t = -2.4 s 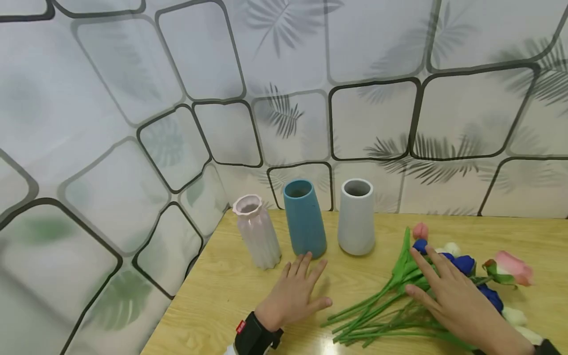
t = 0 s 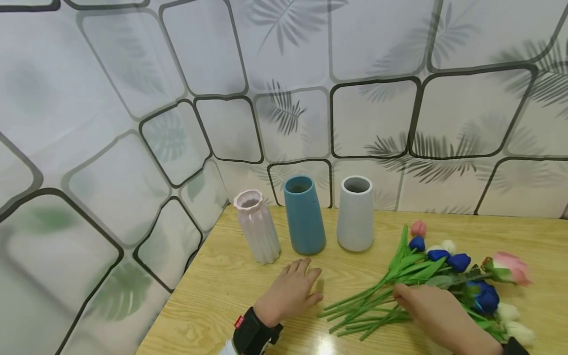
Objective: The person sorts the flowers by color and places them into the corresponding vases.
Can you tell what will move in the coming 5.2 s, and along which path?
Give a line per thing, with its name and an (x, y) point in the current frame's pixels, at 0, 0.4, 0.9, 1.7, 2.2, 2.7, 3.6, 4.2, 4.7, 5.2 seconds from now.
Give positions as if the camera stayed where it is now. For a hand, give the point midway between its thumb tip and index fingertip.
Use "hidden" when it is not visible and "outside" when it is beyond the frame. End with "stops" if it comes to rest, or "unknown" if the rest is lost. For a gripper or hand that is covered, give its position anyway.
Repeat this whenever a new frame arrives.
pink rose: (467, 278) (462, 276) (457, 273) (459, 275) (462, 273) (462, 260) (479, 258) (464, 254) (472, 267) (439, 265)
right hand: (394, 305) (394, 294) (400, 263) (425, 269) (421, 264) (417, 258) (422, 253) (397, 243) (387, 247) (375, 246)

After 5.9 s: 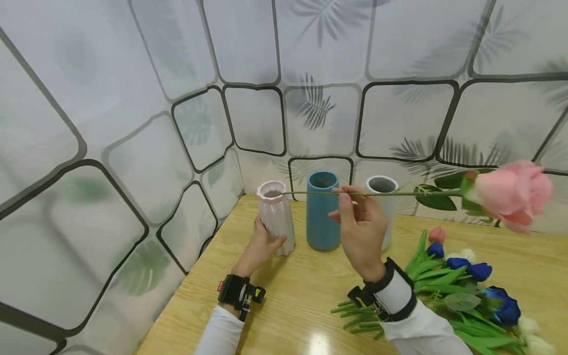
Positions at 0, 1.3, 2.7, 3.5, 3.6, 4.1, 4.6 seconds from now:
pink rose: (426, 193) (285, 159) (282, 144) (283, 177) stops
left hand: (274, 224) (274, 223) (274, 223) (275, 223) (275, 223) (277, 226) (275, 262)
right hand: (342, 193) (277, 185) (277, 176) (283, 192) (284, 194) (294, 219) (347, 280)

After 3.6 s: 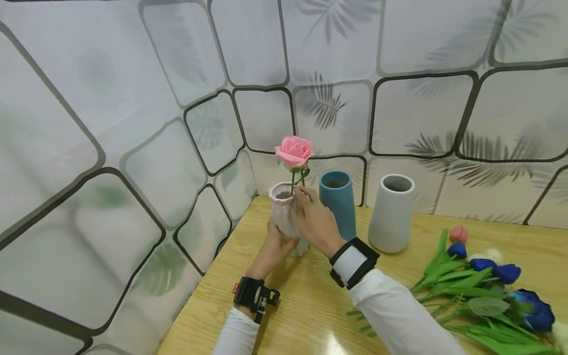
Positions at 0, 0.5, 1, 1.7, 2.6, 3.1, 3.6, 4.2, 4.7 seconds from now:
blue tulip: (431, 273) (431, 273) (431, 273) (431, 273) (433, 271) (429, 273) (413, 263) (429, 267) (430, 292)
left hand: (287, 225) (289, 227) (288, 264) (298, 273) (300, 275) (328, 240) (330, 222) stops
right hand: (296, 195) (306, 220) (362, 282) (395, 299) (403, 265) (405, 270) (389, 266) (391, 263) (376, 262)

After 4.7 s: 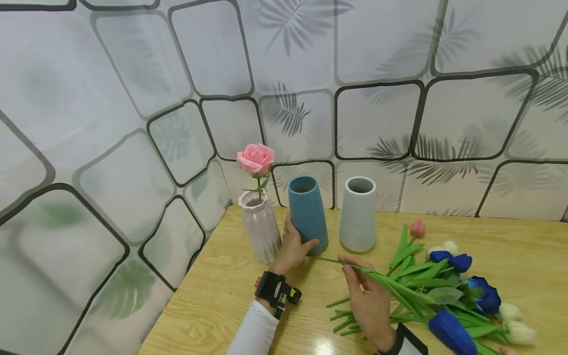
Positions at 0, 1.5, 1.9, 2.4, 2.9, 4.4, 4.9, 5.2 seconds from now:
blue tulip: (390, 285) (342, 233) (321, 204) (313, 183) stops
blue tulip: (411, 271) (411, 271) (411, 271) (411, 271) (411, 271) (409, 271) (394, 260) (396, 261)
right hand: (342, 261) (313, 199) (306, 190) (319, 198) (321, 219) (367, 287) (366, 253) (380, 259)

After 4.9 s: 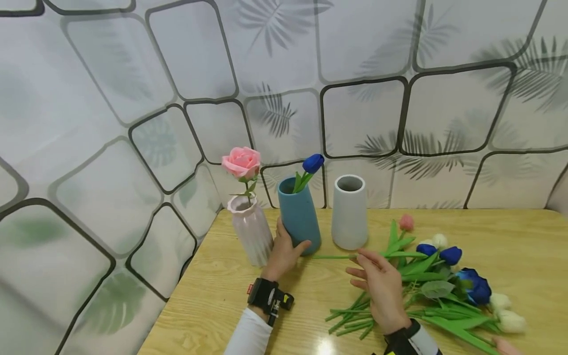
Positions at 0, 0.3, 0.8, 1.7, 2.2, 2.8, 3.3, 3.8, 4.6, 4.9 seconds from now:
blue tulip: (386, 256) (388, 258) (384, 256) (375, 254) (378, 260) (377, 253) (374, 246) (388, 275) (349, 247) (333, 208)
left hand: (294, 226) (294, 227) (294, 228) (298, 247) (292, 229) (293, 224) stops
right hand: (358, 251) (372, 257) (367, 253) (355, 255) (355, 257) (356, 250) (344, 242) (338, 237) (309, 207) (301, 194)

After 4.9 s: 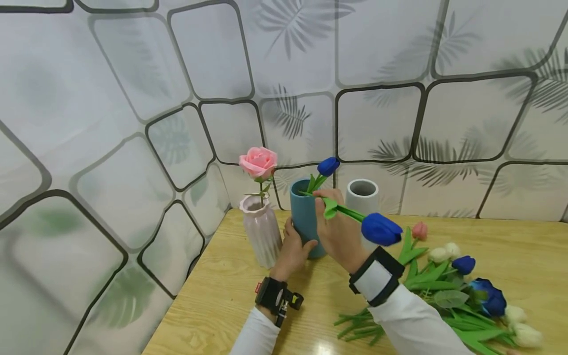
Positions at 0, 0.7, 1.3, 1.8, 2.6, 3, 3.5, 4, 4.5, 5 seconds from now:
blue tulip: (346, 212) (308, 189) (310, 189) (305, 185) (303, 190) stops
left hand: (302, 227) (302, 226) (302, 227) (302, 226) (303, 226) (302, 226) (302, 227) (302, 227) (300, 233) (297, 267)
right hand: (315, 196) (303, 197) (307, 195) (306, 192) (310, 214) (317, 234) (337, 253) (375, 271) (383, 281) (385, 277)

